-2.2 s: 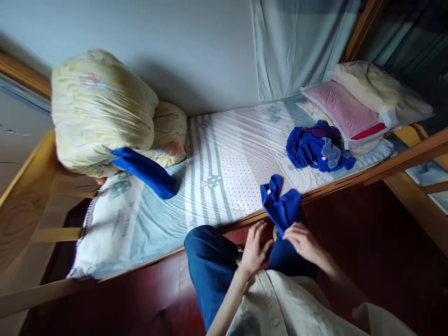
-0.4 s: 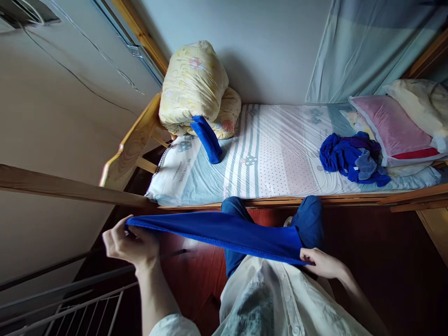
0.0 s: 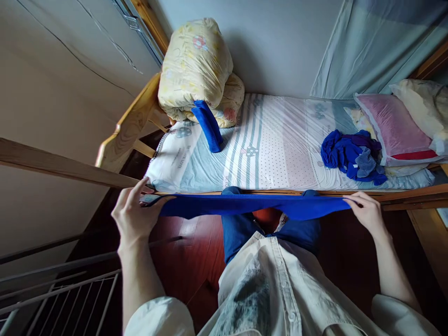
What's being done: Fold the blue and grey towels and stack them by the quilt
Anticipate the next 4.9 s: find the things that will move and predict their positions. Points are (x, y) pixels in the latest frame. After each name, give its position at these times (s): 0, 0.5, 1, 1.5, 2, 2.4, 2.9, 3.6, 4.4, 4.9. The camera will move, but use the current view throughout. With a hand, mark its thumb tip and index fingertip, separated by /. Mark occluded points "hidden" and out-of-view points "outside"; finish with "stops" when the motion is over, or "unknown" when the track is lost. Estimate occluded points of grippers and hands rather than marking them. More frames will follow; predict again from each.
blue towel: (255, 204) (267, 205) (274, 212) (272, 192) (274, 146) (270, 164) (271, 169) stops
left hand: (168, 191)/(148, 183) (165, 199)/(168, 199) (163, 213)/(168, 211) (197, 161)/(198, 163) (204, 146)/(208, 147) (222, 179)/(226, 180) (226, 188)/(224, 183) (235, 192)/(230, 184) (234, 189)/(230, 179) (233, 189)/(227, 182)
right hand: (344, 199)/(340, 200) (369, 195)/(363, 197) (375, 210)/(374, 214) (354, 175)/(356, 176) (336, 154)/(336, 153) (318, 177)/(316, 177) (320, 191)/(317, 188) (314, 195)/(310, 191) (257, 180)/(257, 170) (295, 173)/(298, 169)

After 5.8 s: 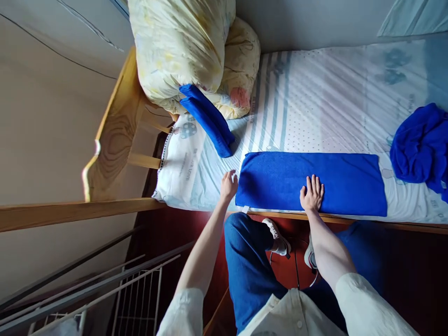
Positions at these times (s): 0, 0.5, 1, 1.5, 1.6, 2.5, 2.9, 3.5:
blue towel: (311, 182) (308, 181) (298, 182) stops
left hand: (235, 176)/(237, 171) (242, 152)/(243, 147) (258, 160)/(253, 151) (285, 179)/(283, 167) stops
right hand: (304, 187)/(307, 176) (304, 187)/(307, 176) (304, 188)/(306, 176) (304, 188)/(306, 176) (303, 188)/(306, 176) (304, 188)/(306, 178) (297, 173)/(296, 162) (346, 168)/(347, 157)

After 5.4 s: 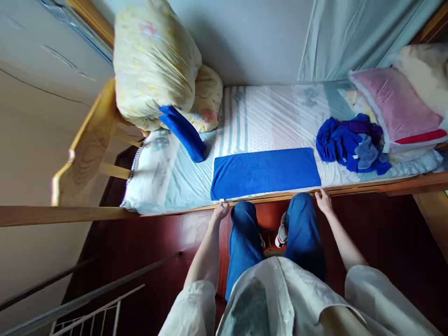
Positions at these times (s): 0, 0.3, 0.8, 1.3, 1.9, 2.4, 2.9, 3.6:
right hand: (316, 193)/(317, 187) (298, 224)/(305, 210) (283, 214)/(290, 201) (280, 193)/(285, 184) (278, 193)/(282, 186) (278, 192)/(282, 186) (280, 196)/(282, 193) (287, 194)/(289, 192)

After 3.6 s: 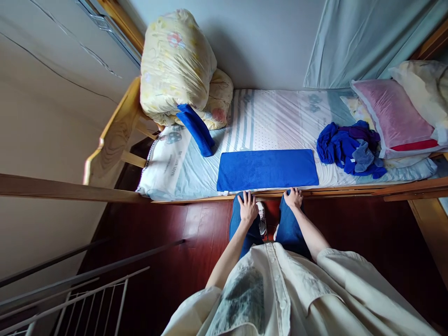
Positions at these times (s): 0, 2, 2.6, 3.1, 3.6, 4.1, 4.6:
blue towel: (267, 170) (267, 170) (266, 171) (269, 168) (272, 164) (269, 154) (282, 166)
left hand: (255, 204)/(254, 194) (271, 187)/(277, 185) (270, 189)/(271, 189) (270, 186)/(271, 190) (258, 186)/(259, 190) (226, 126)/(224, 130) (242, 124)/(230, 123)
right hand: (286, 191)/(289, 189) (275, 178)/(272, 177) (268, 151)/(266, 150) (271, 146)/(268, 147) (280, 131)/(279, 131) (310, 136)/(312, 129) (332, 150)/(342, 152)

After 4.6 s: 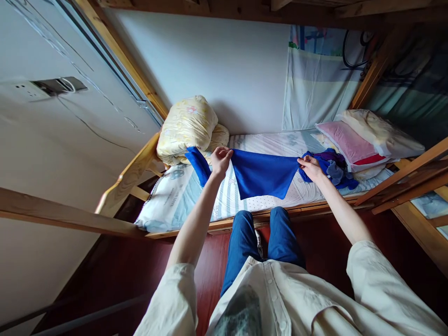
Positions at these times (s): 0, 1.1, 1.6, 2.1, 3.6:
blue towel: (264, 175) (257, 189) (253, 157) (259, 184) (260, 188)
left hand: (235, 149)/(227, 150) (228, 170)/(224, 170) (228, 151)/(226, 153) (245, 204)/(240, 203) (240, 210)/(240, 206)
right hand: (295, 159)/(304, 161) (288, 171)/(296, 170) (277, 152)/(283, 156) (274, 198)/(280, 199) (281, 202)/(281, 201)

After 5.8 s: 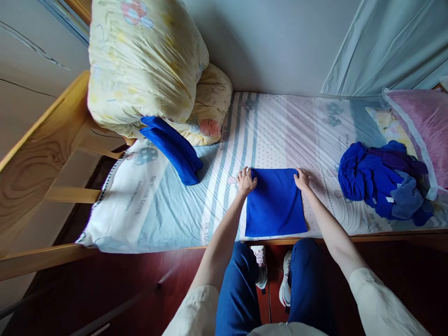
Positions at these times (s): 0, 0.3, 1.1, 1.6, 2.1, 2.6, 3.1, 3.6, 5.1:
left hand: (255, 179)/(253, 169) (264, 185)/(262, 174) (260, 225)/(256, 212) (244, 239)/(242, 232) (251, 236)/(246, 227) (245, 233)/(248, 228) (245, 238)/(250, 232) (246, 229)/(249, 226) (245, 226)/(246, 225)
right hand: (293, 173)/(292, 167) (282, 184)/(282, 174) (297, 219)/(296, 207) (304, 243)/(306, 230) (305, 228)/(309, 223) (305, 229)/(302, 225) (303, 235)/(300, 227) (302, 229)/(298, 223) (303, 223)/(302, 225)

